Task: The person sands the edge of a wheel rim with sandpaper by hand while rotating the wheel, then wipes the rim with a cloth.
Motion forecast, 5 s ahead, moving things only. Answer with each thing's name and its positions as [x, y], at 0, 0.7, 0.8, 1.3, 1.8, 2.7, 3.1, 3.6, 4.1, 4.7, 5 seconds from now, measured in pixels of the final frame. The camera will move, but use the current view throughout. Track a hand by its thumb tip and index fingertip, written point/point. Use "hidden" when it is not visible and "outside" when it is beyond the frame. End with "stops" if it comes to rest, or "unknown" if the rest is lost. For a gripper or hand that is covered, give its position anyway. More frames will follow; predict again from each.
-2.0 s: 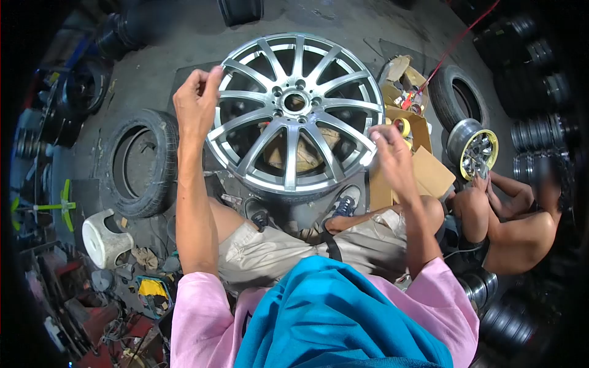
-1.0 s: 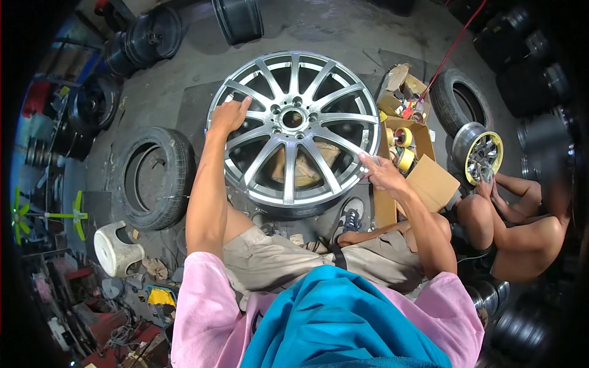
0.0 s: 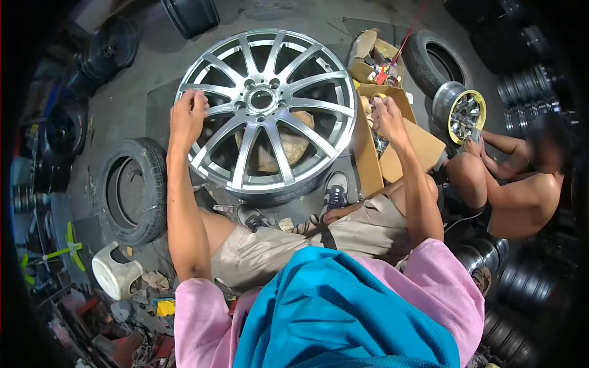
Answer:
small yellow and gray sanding strip: [377, 103] [353, 141] [350, 154] [348, 156] [342, 163] [319, 190] [308, 202] [298, 206] [297, 206] [278, 210] [277, 211]
left hand: [200, 95]/[204, 101] [197, 107]/[203, 108] [198, 106]/[204, 107] [203, 110]/[208, 109] [207, 110]/[212, 112] [205, 113]/[211, 113] [202, 113]/[208, 113] [190, 126]/[197, 123] [180, 131]/[188, 128] stops
right hand: [378, 100]/[375, 106] [353, 135]/[353, 142] [346, 150]/[346, 156] [343, 153]/[344, 160] [340, 156]/[341, 163] [314, 177]/[313, 186] [298, 185]/[298, 193] [286, 191]/[286, 197] [284, 190]/[286, 199] [268, 193]/[269, 202] [266, 194]/[267, 204]

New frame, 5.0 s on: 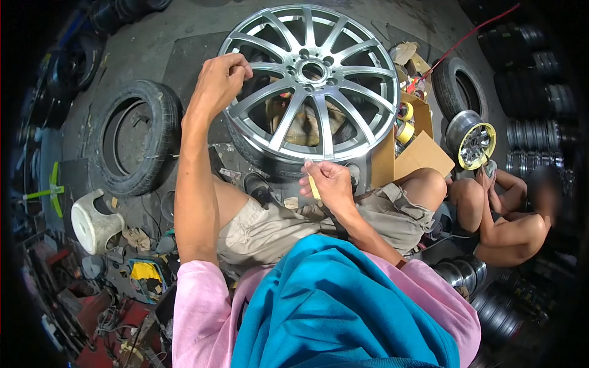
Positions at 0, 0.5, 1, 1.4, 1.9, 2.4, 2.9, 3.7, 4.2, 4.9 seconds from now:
small yellow and gray sanding strip: [313, 182] [297, 178] [399, 110] [397, 121] [398, 132] [398, 143] [399, 156] [383, 161] [363, 174] [339, 194]
left hand: [237, 71]/[244, 72] [234, 70]/[240, 72] [217, 47]/[224, 42] [255, 52]/[248, 61] [260, 68]/[245, 87] [273, 87]/[260, 100] [297, 62]/[301, 64] [294, 67]/[297, 69] [288, 70]/[291, 72] [280, 71]/[283, 73]
right hand: [307, 161]/[302, 173] [293, 159]/[287, 168] [402, 98]/[396, 101] [399, 114]/[393, 117] [398, 104]/[391, 110] [404, 85]/[398, 88] [397, 144]/[393, 149] [384, 157]/[381, 162] [363, 170]/[361, 175] [338, 177]/[334, 184]

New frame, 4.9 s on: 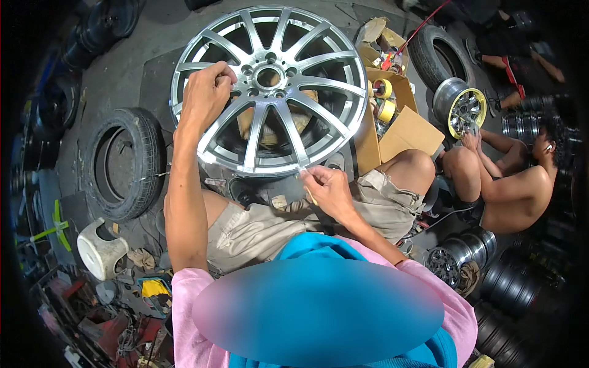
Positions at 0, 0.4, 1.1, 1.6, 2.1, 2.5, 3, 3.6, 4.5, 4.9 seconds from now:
small yellow and gray sanding strip: [308, 190] [319, 186] [324, 183] [309, 191] [285, 195] [282, 196] [260, 195] [374, 65] hidden hidden
left hand: [221, 80]/[227, 80] [219, 80]/[224, 81] [221, 82]/[227, 81] [218, 81]/[224, 82] [211, 85]/[218, 85] [205, 87]/[210, 85] [196, 88]/[201, 87] [168, 69]/[172, 62] [223, 92]/[210, 118] [239, 88]/[222, 107]
right hand: [304, 172]/[303, 179] [316, 168]/[315, 174] [321, 166]/[320, 174] [304, 174]/[303, 181] [277, 179]/[279, 187] [273, 179]/[273, 187] [253, 177]/[251, 184] [373, 53]/[372, 56] [371, 51]/[362, 55] [375, 55]/[369, 55]

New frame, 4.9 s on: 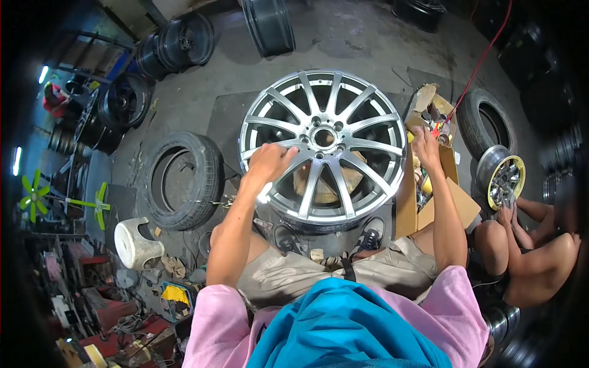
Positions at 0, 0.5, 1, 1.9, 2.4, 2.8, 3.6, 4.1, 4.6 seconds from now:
small yellow and gray sanding strip: hidden [420, 184] [394, 202] [364, 225] [351, 239] [326, 241] [295, 236] [296, 239] [320, 213]
left hand: [298, 151]/[282, 164] [309, 131]/[303, 137] [305, 135]/[298, 140] [300, 137]/[294, 142] [295, 138]/[290, 143] [290, 138]/[285, 143] [269, 135]/[267, 137] [220, 121]/[226, 128] [206, 122]/[214, 128]
right hand: [418, 130]/[414, 129] [423, 178]/[421, 180] [393, 197]/[389, 204] [366, 217]/[361, 223] [348, 223]/[342, 231] [323, 223]/[317, 232] [291, 218]/[287, 228] [290, 226]/[283, 233] [316, 202]/[310, 204]

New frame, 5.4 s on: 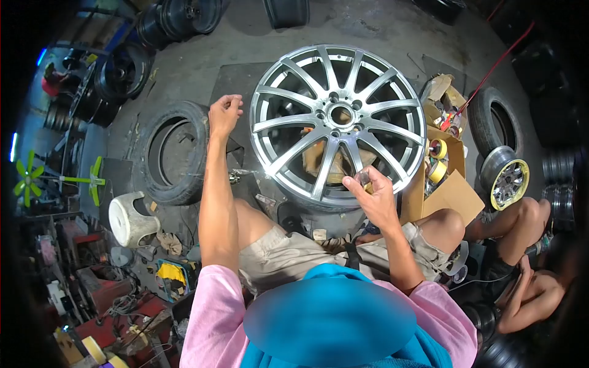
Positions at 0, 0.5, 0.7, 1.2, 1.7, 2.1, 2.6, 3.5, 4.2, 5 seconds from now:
small yellow and gray sanding strip: [365, 183] [396, 177] [406, 171] [485, 178] [495, 163] [458, 156] [478, 195] [391, 276] [240, 243] [250, 270]
left hand: [238, 96]/[240, 97] [255, 79]/[250, 83] [232, 68]/[235, 78] [200, 93]/[207, 87] [347, 182]/[346, 180] [332, 187]/[331, 184] [357, 203]/[354, 203] [383, 293]/[380, 286] [243, 250]/[240, 249] [255, 271]/[255, 272]
right hand: [345, 181]/[355, 188] [379, 171]/[384, 179] [391, 166]/[397, 176] [474, 173]/[474, 175] [485, 155]/[485, 157] [447, 156]/[448, 158] [471, 191]/[471, 190] [394, 289]/[393, 280] [418, 199]/[416, 195] [406, 207]/[404, 203]

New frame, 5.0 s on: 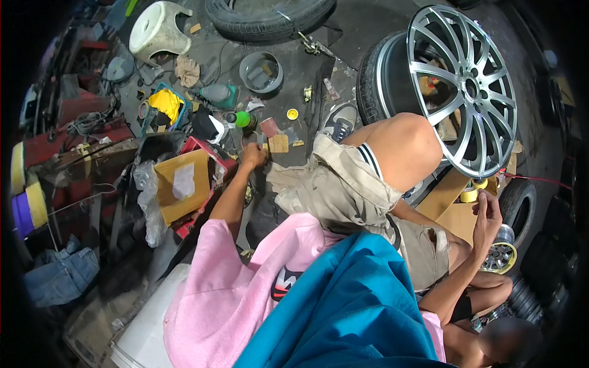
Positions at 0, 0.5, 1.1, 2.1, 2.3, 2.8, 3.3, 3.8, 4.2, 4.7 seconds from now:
beige cloth rag: [283, 178] [283, 178] hidden [362, 180] [378, 176] [416, 219] [427, 234] [455, 261] [452, 244] [423, 208]
left hand: [264, 150]/[262, 151] [257, 154]/[254, 154] [292, 174]/[289, 165] [321, 141]/[319, 142] [330, 137]/[326, 139] [300, 115]/[300, 119] [418, 71]/[412, 75] [440, 235]/[442, 223] [431, 233]/[435, 214] [438, 196]/[427, 189]
right hand: [483, 196]/[480, 192] [475, 191]/[472, 189] [470, 203]/[468, 199] [366, 191]/[363, 183] [378, 201]/[379, 199] [439, 264]/[432, 251] [460, 321]/[462, 314] [476, 274]/[473, 261] [484, 261]/[482, 233] [433, 234]/[438, 231]

